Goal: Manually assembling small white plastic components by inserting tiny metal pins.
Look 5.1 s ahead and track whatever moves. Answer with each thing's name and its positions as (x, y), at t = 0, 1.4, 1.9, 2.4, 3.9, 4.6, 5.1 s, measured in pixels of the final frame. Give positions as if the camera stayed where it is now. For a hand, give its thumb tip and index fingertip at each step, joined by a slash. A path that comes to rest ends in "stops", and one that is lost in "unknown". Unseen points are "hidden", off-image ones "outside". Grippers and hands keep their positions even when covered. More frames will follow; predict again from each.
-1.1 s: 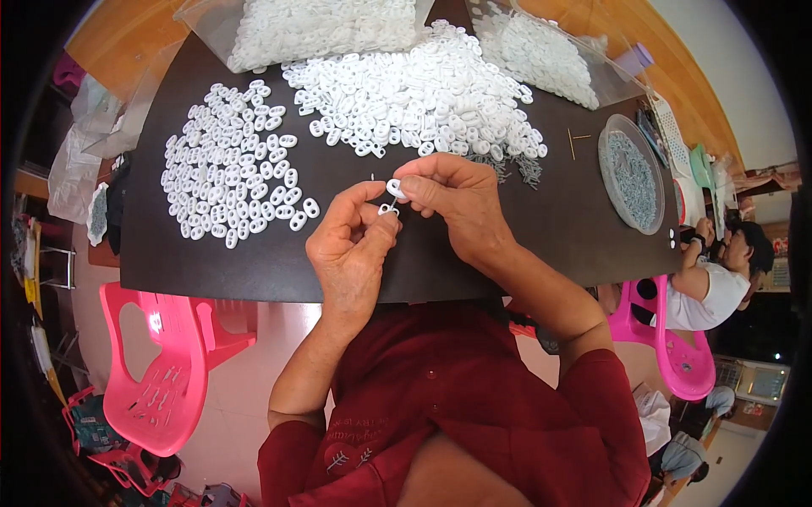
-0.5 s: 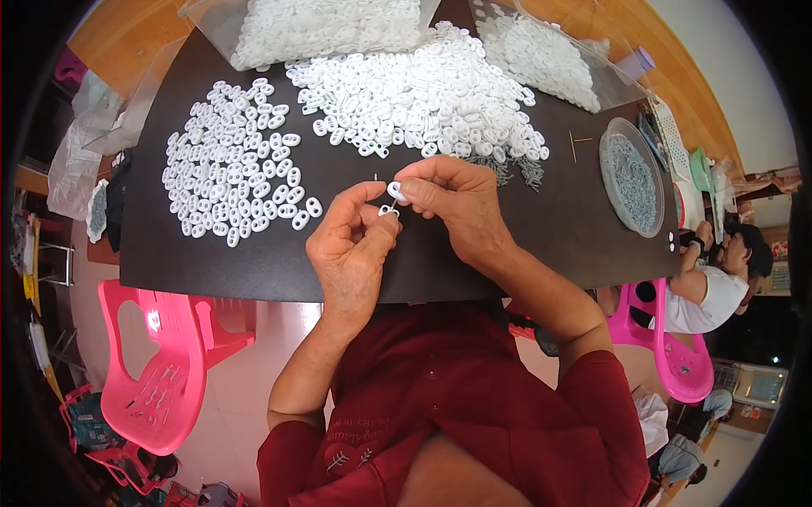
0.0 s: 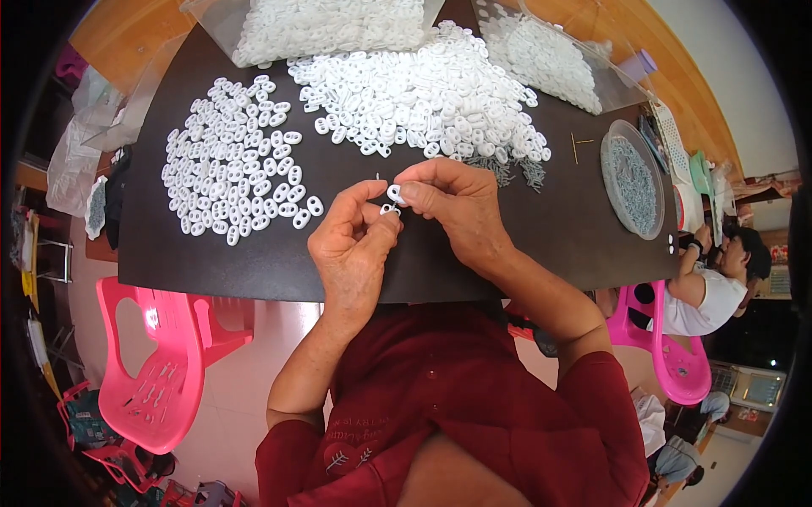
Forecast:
white oval plastic shell: (397, 194) (401, 196) (396, 201) (395, 206) (389, 231) (385, 227) (384, 235)
white plastic piece with metal pin: (390, 210) (400, 208) (397, 212) (395, 218) (388, 236) (385, 236) (384, 243)
left hand: (390, 216)/(386, 187) (387, 207)/(388, 182) (387, 211)/(384, 187) (382, 216)/(381, 193) (376, 238)/(378, 218) (363, 234)/(370, 212) (366, 239)/(370, 221)
right hand: (406, 188)/(400, 182) (408, 216)/(407, 188) (403, 218)/(399, 190) (399, 224)/(398, 195) (391, 239)/(400, 215) (379, 244)/(394, 214) (381, 246)/(393, 223)

